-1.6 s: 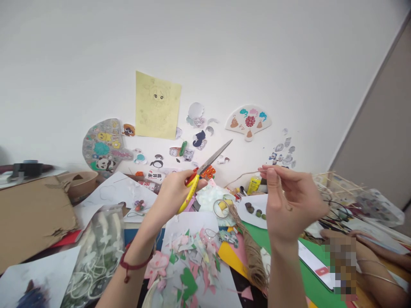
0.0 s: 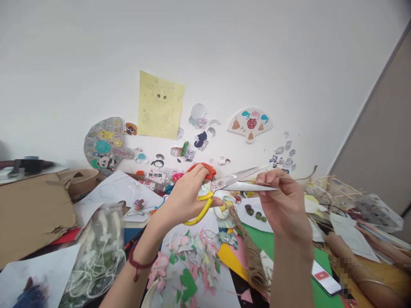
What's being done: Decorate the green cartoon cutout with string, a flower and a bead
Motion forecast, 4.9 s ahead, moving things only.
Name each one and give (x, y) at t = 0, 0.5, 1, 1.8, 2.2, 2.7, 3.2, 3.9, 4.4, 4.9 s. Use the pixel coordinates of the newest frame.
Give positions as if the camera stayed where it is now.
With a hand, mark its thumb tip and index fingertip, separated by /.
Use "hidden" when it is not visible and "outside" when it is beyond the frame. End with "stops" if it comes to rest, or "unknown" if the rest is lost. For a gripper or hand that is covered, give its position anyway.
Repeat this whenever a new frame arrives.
yellow and red handled scissors: (216, 186) (219, 190) (218, 187) (223, 192) (224, 194) (225, 194) (225, 195) (227, 194) (228, 195) (216, 181)
left hand: (217, 196)/(212, 184) (228, 204)/(218, 192) (228, 201)/(216, 189) (236, 211)/(220, 193) (236, 213)/(220, 199) (226, 209)/(221, 196) (235, 209)/(222, 194) (235, 209)/(218, 197) (234, 209)/(218, 200) (226, 190)/(208, 196)
right hand: (269, 178)/(266, 184) (263, 183)/(267, 189) (270, 179)/(269, 183) (264, 187)/(275, 188) (264, 188)/(275, 190) (265, 187)/(276, 189) (267, 185)/(276, 190) (267, 183)/(275, 185) (276, 182)/(277, 184) (284, 176)/(277, 179)

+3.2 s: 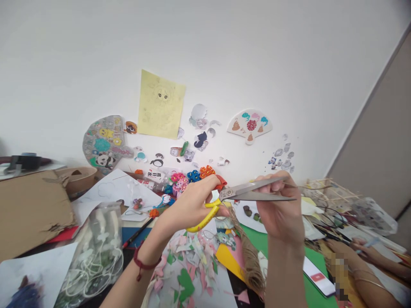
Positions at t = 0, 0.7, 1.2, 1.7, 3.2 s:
yellow and red handled scissors: (225, 195) (227, 194) (228, 196) (216, 181) (181, 172)
thin piece of twine: (266, 184) (266, 183) (266, 183) (269, 180) (236, 180)
left hand: (235, 210)/(222, 194) (234, 210)/(218, 198) (233, 210)/(218, 200) (226, 190)/(207, 196) (185, 182)/(178, 187)
right hand: (267, 186)/(276, 191) (267, 184)/(275, 186) (276, 183)/(277, 185) (284, 177)/(277, 181) (236, 178)/(233, 180)

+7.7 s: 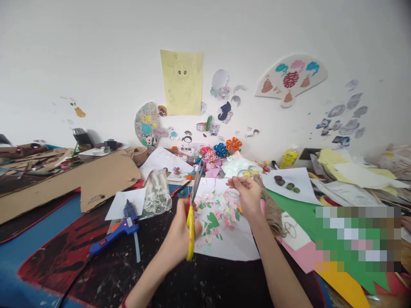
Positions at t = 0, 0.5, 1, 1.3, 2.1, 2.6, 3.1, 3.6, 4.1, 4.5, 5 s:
yellow and red handled scissors: (192, 204) (211, 213) (209, 203) (209, 201) (184, 186) (178, 184) stops
thin piece of twine: (232, 180) (231, 181) (226, 183) (227, 182) (217, 188) (228, 182) (220, 186) (218, 184) (169, 168) (158, 166) (159, 166)
left hand: (205, 220)/(197, 210) (219, 214)/(219, 230) (220, 205)/(219, 222) (220, 205)/(218, 223) (188, 185)/(184, 180) (189, 195)/(191, 198) (224, 188)/(222, 191) (206, 177)/(205, 181) (171, 165)/(172, 168) (160, 167)/(160, 168) (161, 166)/(160, 169)
right hand: (233, 178)/(235, 181) (231, 180)/(233, 183) (227, 183)/(228, 187) (227, 182)/(229, 186) (218, 189)/(218, 189) (226, 182)/(227, 184) (217, 187)/(220, 191) (233, 181)/(234, 186) (224, 190)/(225, 188) (222, 188)/(224, 189) (282, 189)/(284, 202)

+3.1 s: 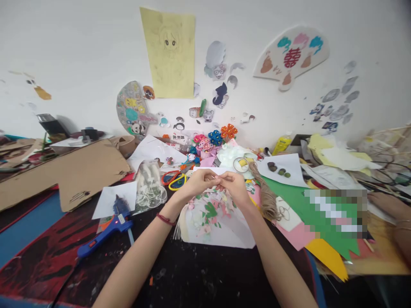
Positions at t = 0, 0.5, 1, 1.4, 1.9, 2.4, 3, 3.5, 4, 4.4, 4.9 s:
thin piece of twine: (218, 176) (216, 174) (161, 159) (148, 157) (150, 157) (158, 157) (193, 167) (186, 165) (168, 165) (184, 189) (191, 171)
green cartoon cutout: hidden hidden hidden hidden (240, 186) (241, 183) (209, 154) (219, 157) (222, 159) (223, 161) (218, 160)
left hand: (222, 178)/(220, 181) (203, 168)/(202, 171) (163, 156)/(165, 159) (151, 158)/(151, 159) (152, 158)/(151, 161) (163, 158)/(162, 162) (200, 169)/(200, 171) (189, 168)/(190, 169) (168, 178)/(173, 175) (182, 196)/(182, 197) (188, 175)/(191, 177)
right hand: (215, 177)/(218, 181) (231, 170)/(232, 175) (221, 179)/(222, 177) (219, 178)/(221, 179) (281, 177)/(282, 189) (241, 179)/(241, 175) (210, 158)/(215, 152) (219, 163)/(229, 158) unknown

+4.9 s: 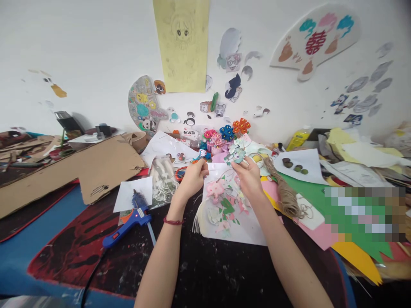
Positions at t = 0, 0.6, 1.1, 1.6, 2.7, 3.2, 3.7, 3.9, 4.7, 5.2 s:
thin piece of twine: (207, 166) (217, 161) (219, 164) (221, 166) (226, 169) stops
left hand: (204, 170)/(208, 172) (217, 163)/(219, 168) (223, 167)/(225, 171) (222, 170)/(225, 175) (226, 173)/(227, 179) stops
right hand: (232, 163)/(239, 158) (228, 162)/(234, 158) (229, 162)/(231, 161) (231, 162)/(232, 164) stops

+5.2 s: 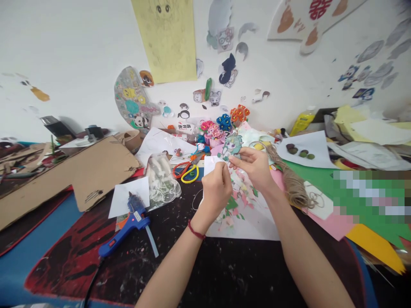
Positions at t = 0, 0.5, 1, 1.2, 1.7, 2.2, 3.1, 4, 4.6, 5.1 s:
right hand: (229, 159)/(232, 156) (228, 160)/(231, 158) (225, 159)/(232, 163) (225, 160)/(232, 161) (226, 162)/(230, 160) (228, 161)/(230, 159) (227, 162)/(233, 163) (226, 164)/(234, 167) (224, 163)/(232, 172) (227, 163)/(233, 174)

